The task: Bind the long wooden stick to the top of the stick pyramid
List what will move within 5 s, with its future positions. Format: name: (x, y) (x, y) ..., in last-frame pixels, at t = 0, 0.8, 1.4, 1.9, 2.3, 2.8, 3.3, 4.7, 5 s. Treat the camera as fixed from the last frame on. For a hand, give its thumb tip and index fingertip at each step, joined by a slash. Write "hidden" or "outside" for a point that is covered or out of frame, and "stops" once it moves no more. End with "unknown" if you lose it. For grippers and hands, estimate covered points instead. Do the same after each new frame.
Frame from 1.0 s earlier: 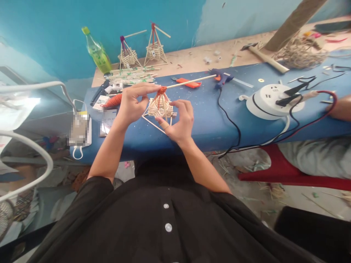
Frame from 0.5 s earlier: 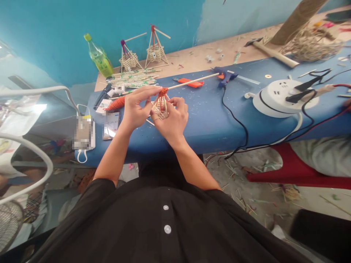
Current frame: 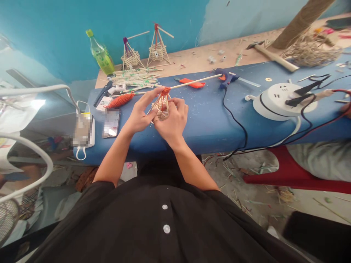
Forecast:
left hand: (158, 111)/(162, 89) (156, 114)/(158, 89) (156, 113)/(160, 89) (158, 112)/(162, 90) (155, 114)/(163, 90) (157, 112)/(164, 89) (156, 114)/(158, 87) (153, 104)/(151, 105) (158, 116)/(150, 103)
right hand: (156, 112)/(162, 110) (173, 112)/(176, 106) (172, 101)/(171, 101) (173, 99)/(172, 101) (171, 95)/(168, 99) (173, 101)/(173, 99) (173, 100)/(169, 101) (169, 117)/(171, 110) (170, 118)/(175, 105)

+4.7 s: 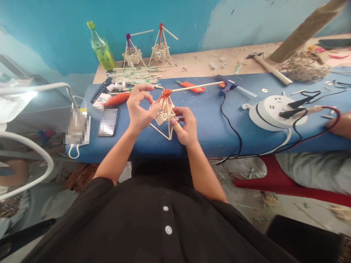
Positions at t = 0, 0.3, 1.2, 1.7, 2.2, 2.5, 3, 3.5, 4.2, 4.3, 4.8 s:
left hand: (154, 105)/(151, 106) (158, 117)/(151, 103) (162, 118)/(153, 97) (160, 117)/(154, 99) (160, 118)/(160, 104) (159, 118)/(155, 106) (159, 117)/(158, 107) (159, 119)/(156, 106) (158, 118)/(153, 101) stops
right hand: (169, 120)/(171, 113) (170, 121)/(175, 108) (159, 113)/(175, 98) (160, 115)/(174, 99) (175, 113)/(170, 107) (179, 114)/(174, 107) (178, 115)/(170, 111) (177, 114)/(169, 109) (170, 120)/(175, 106) (169, 120)/(175, 106) (175, 119)/(177, 107)

